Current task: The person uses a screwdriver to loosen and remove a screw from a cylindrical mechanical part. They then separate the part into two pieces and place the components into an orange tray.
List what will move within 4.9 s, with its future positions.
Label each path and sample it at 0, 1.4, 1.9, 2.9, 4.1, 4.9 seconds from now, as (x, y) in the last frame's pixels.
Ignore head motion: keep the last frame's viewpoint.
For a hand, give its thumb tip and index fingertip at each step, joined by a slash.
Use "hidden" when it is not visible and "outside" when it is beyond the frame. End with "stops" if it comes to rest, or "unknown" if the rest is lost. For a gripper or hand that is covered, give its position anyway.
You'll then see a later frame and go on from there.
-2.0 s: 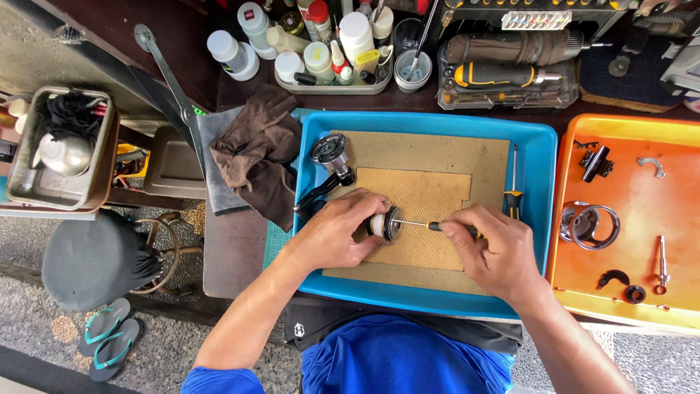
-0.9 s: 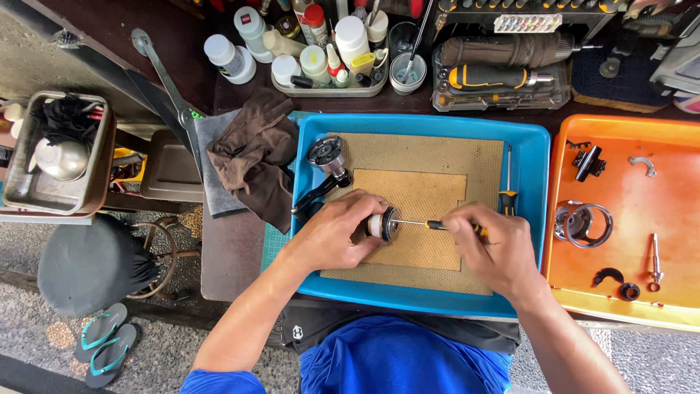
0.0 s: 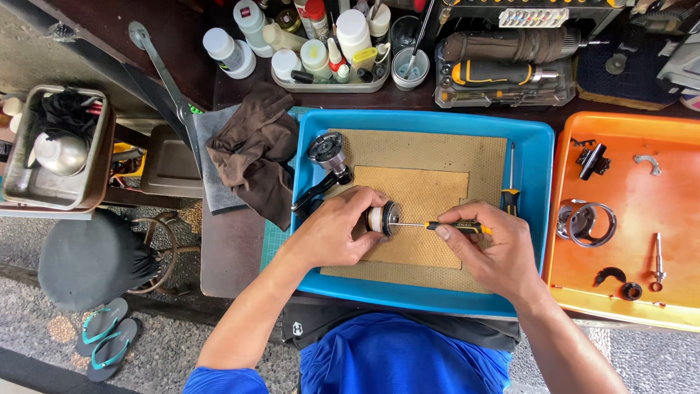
left hand: (385, 237)/(381, 206) (388, 240)/(378, 213) (387, 239)/(379, 212) (387, 238)/(383, 207) (398, 246)/(394, 204) (394, 246)/(394, 204)
right hand: (442, 229)/(443, 221) (449, 234)/(443, 217) (454, 228)/(452, 222) (451, 228)/(448, 218) (441, 233)/(444, 225) (434, 229)/(435, 234)

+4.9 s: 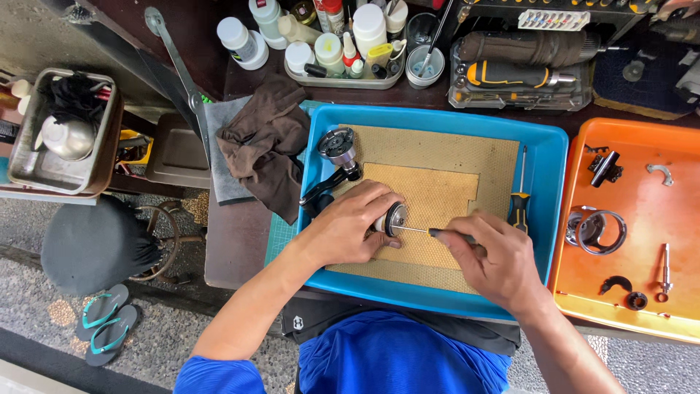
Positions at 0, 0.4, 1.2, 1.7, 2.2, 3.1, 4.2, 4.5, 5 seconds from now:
right hand: (444, 229)/(445, 234) (451, 232)/(443, 231) (453, 235)/(454, 219) (454, 238)/(458, 220) (458, 231)/(450, 224) (450, 236)/(449, 230) (446, 239)/(444, 234) (441, 240)/(450, 245) (446, 252)/(447, 220)

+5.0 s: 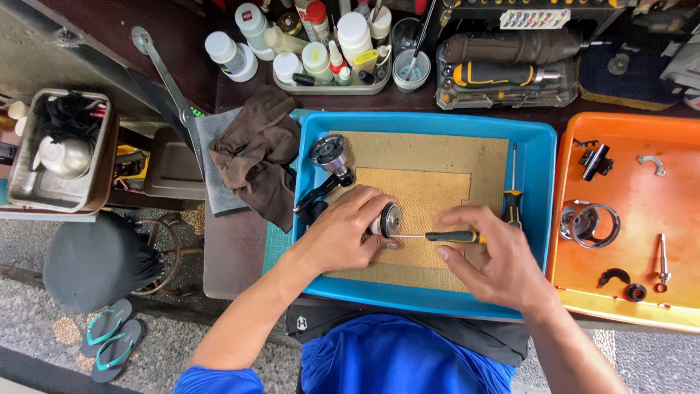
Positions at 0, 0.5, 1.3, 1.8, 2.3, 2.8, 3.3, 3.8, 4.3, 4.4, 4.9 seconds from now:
right hand: (440, 254)/(439, 222) (453, 248)/(450, 224) (456, 228)/(445, 227) (453, 231)/(443, 228) (451, 235)/(445, 230) (450, 240)/(446, 227) (457, 236)/(456, 226) (445, 238)/(446, 230) (442, 239)/(442, 230) (449, 237)/(448, 229) (443, 238)/(445, 232)

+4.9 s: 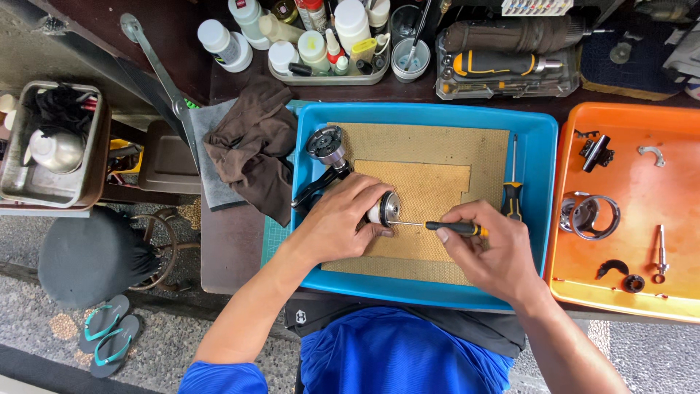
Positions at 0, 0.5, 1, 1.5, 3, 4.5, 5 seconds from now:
right hand: (443, 231)/(445, 225) (438, 233)/(443, 229) (439, 231)/(443, 222) (456, 224)/(448, 224) (451, 233)/(452, 214) (450, 225)/(446, 219) (452, 224)/(448, 225)

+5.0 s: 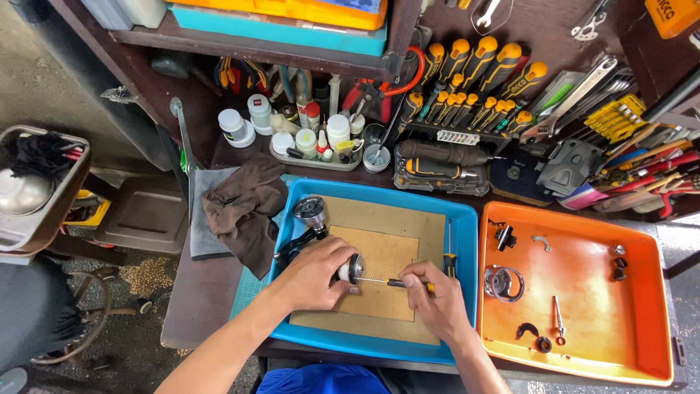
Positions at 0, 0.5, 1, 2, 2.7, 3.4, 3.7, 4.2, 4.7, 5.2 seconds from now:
left hand: (361, 293)/(358, 259) (361, 291)/(361, 257) (366, 288)/(363, 254) (364, 280)/(364, 245) (362, 279)/(362, 245) stops
right hand: (408, 277)/(404, 281) (409, 283)/(404, 281) (404, 284)/(404, 276) (403, 281)/(403, 275) (404, 280)/(403, 274) (401, 282)/(402, 278) (399, 277)/(407, 285) (399, 289)/(397, 271) stops

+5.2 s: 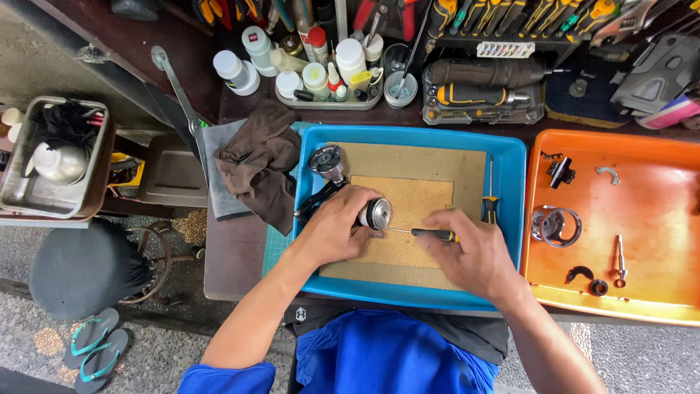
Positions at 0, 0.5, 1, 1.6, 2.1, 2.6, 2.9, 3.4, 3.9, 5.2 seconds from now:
cylindrical black and silver reel spool with white line: (375, 213) (376, 216) (378, 225) (373, 222) (373, 224) (374, 226) (374, 225) (374, 227) (374, 227) (381, 228)
left hand: (384, 232)/(381, 198) (379, 230)/(382, 201) (373, 235)/(392, 209) (364, 229)/(383, 207) (375, 230)/(383, 211) (376, 230)/(382, 212) (376, 229)/(382, 211) (376, 232)/(381, 215) (376, 236)/(379, 217) (388, 245)/(380, 215)
right hand: (427, 240)/(428, 226) (426, 234)/(426, 227) (431, 232)/(428, 226) (436, 227)/(435, 220) (430, 230)/(430, 224) (439, 223)/(433, 219) (437, 230)/(434, 212) (439, 228)/(436, 211) (438, 223)/(432, 218) (394, 253)/(402, 211)

